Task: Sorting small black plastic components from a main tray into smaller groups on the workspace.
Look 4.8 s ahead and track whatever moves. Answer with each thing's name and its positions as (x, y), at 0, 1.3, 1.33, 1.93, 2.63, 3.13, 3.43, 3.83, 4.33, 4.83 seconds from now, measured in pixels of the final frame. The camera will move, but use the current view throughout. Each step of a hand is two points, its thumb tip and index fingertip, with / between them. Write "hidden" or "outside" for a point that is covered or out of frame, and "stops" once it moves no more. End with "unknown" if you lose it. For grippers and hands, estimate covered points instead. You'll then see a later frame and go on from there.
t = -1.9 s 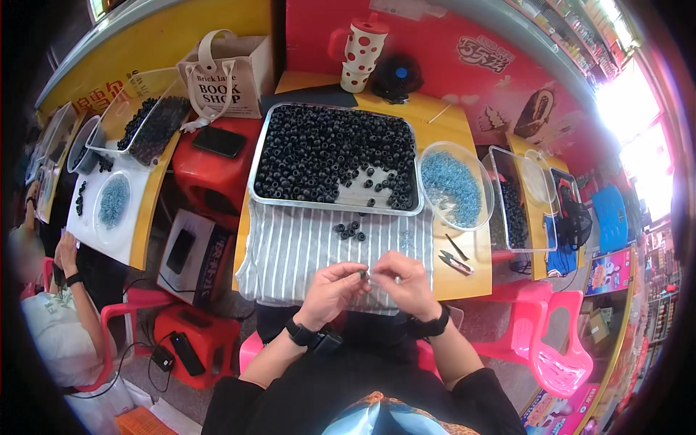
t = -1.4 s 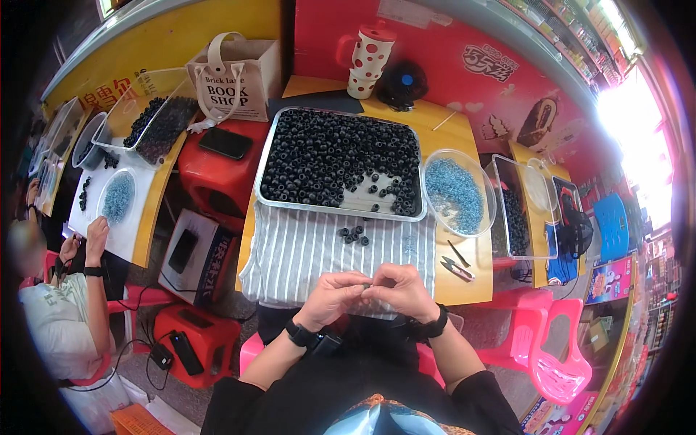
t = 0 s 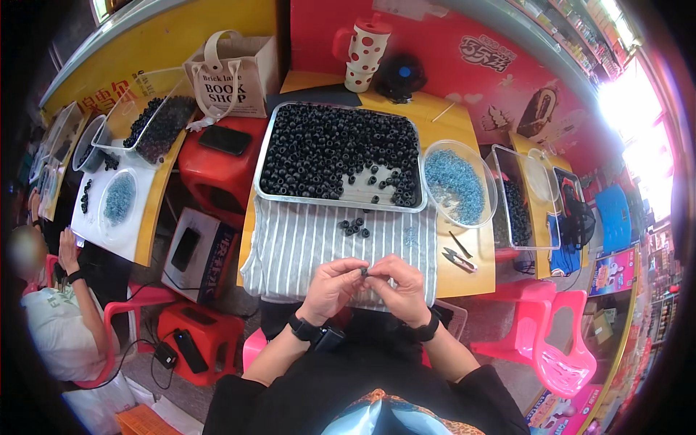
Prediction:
small black plastic ring: (363, 271) (357, 286) (357, 287) (366, 276) hidden hidden hidden hidden hidden hidden
small black plastic ring: hidden hidden hidden hidden (366, 233) (372, 275) (369, 276) (372, 285) (371, 284) (368, 276)
left hand: (356, 271)/(366, 262) (356, 284)/(360, 255) (356, 285)/(360, 256) (357, 277)/(364, 252) (357, 273)/(364, 266) (367, 278)/(371, 270) (364, 280)/(368, 274) (368, 287)/(377, 277) (366, 286)/(376, 277) (363, 280)/(368, 271)
right hand: (372, 277)/(371, 274) (361, 293)/(356, 285) (361, 293)/(357, 285) (373, 281)/(372, 271) (372, 245)/(375, 233) (373, 278)/(375, 272) (376, 280)/(373, 277) (378, 281)/(376, 278) (378, 280)/(376, 280) (374, 280)/(371, 269)

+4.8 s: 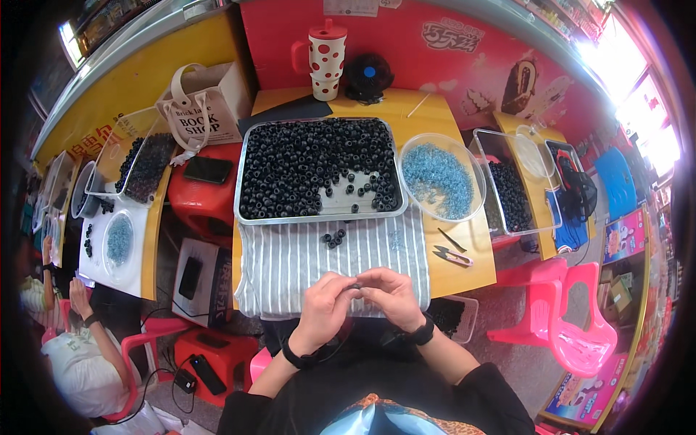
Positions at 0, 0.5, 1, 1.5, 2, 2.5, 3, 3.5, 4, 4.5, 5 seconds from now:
small black plastic ring: (357, 286) (349, 285) (342, 279) (350, 279) (349, 279) (350, 284) (352, 290) (347, 281) (351, 284) stops
left hand: (352, 291)/(355, 281) (348, 289)/(349, 281) (336, 280)/(341, 272) (342, 279)/(350, 273) (343, 281)/(349, 273) (344, 285)/(350, 276) (347, 292)/(353, 285) (339, 284)/(345, 274) (344, 285)/(350, 277) stops
right hand: (364, 289)/(359, 279) (369, 284)/(365, 280) (400, 252)/(401, 247) (397, 254)/(399, 251) (396, 257)/(397, 257) (358, 287)/(357, 286) (354, 292)/(358, 290) (364, 275)/(360, 267) (359, 287)/(360, 283) (358, 289)/(358, 287) (358, 293)/(359, 289)

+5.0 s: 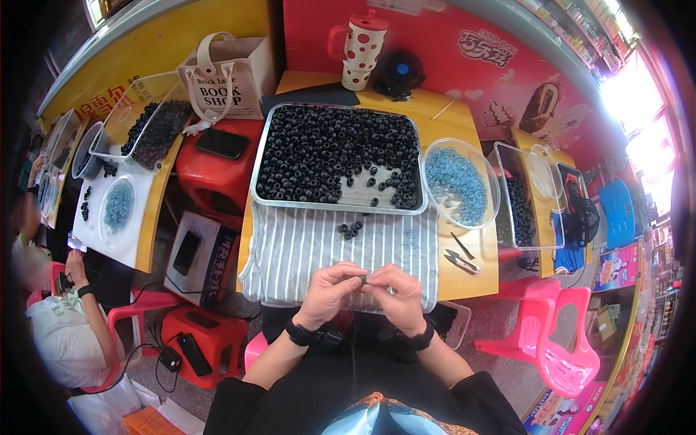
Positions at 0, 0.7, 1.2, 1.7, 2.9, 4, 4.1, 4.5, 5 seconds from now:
right hand: (367, 288)/(370, 284) (365, 300)/(360, 290) (370, 297)/(370, 288) (482, 231)/(483, 223) (366, 285)/(362, 274) (413, 256)/(417, 258) (412, 256)/(417, 258) (403, 267)/(404, 261) (377, 284)/(376, 283)

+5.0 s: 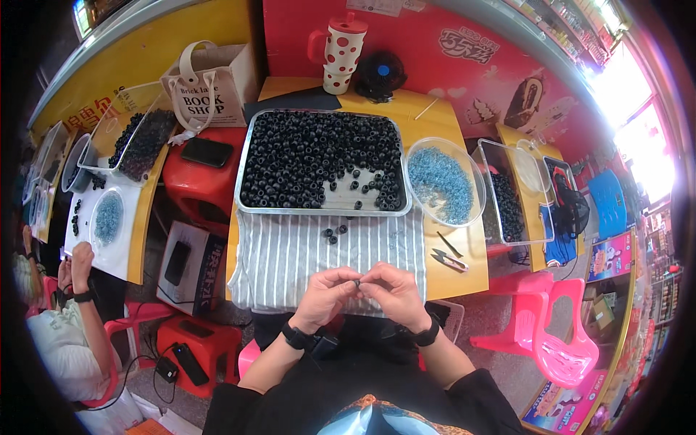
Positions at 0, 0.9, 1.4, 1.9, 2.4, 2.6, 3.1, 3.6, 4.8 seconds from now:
handful of black plastic rings: hidden hidden hidden hidden hidden hidden (324, 205) (334, 208) (360, 246)
right hand: (365, 286)/(364, 285) (322, 213)/(317, 203) (354, 188)/(346, 179) (343, 199)/(348, 194) (307, 209)/(308, 198) (320, 207)/(324, 200) (313, 221)/(327, 207) (324, 226)/(336, 208) (391, 232)/(392, 227)

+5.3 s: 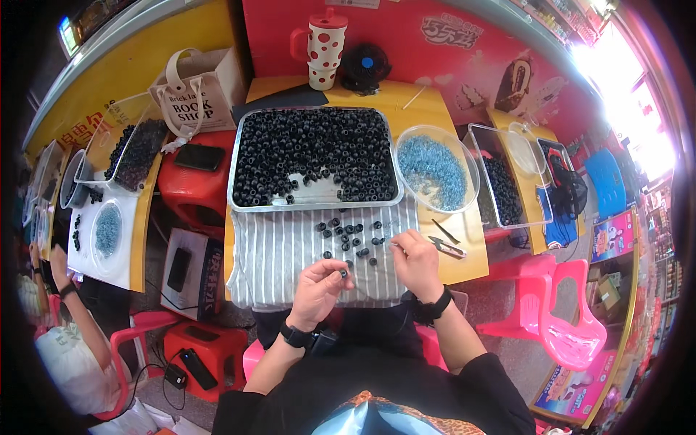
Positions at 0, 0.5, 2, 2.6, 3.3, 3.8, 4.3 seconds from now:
left hand: (337, 273)/(343, 265) (338, 272)/(346, 263) (348, 277)/(353, 259) (351, 284)/(359, 261) (342, 281)/(346, 282) (337, 276)/(341, 277) (348, 278)/(351, 268)
right hand: (394, 249)/(393, 244) (381, 255)/(382, 250) (358, 279)/(358, 275) (355, 290)/(349, 282) (390, 259)/(390, 249) (360, 262)/(360, 257) (360, 284)/(358, 273)

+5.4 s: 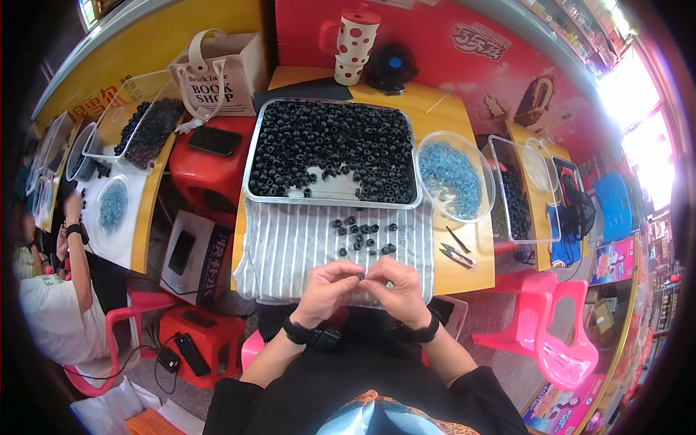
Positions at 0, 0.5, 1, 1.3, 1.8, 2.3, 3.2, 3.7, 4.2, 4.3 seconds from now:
small black plastic ring: hidden hidden hidden hidden hidden hidden (385, 264) (385, 264) (371, 275) hidden
right hand: (364, 283)/(370, 281) (377, 260)/(379, 257) (379, 261)/(377, 257) (369, 272)/(369, 266) (360, 282)/(367, 279) (359, 286)/(365, 282) (369, 294)/(369, 283) (483, 222)/(486, 215) (376, 280)/(375, 272) (368, 286)/(365, 277)

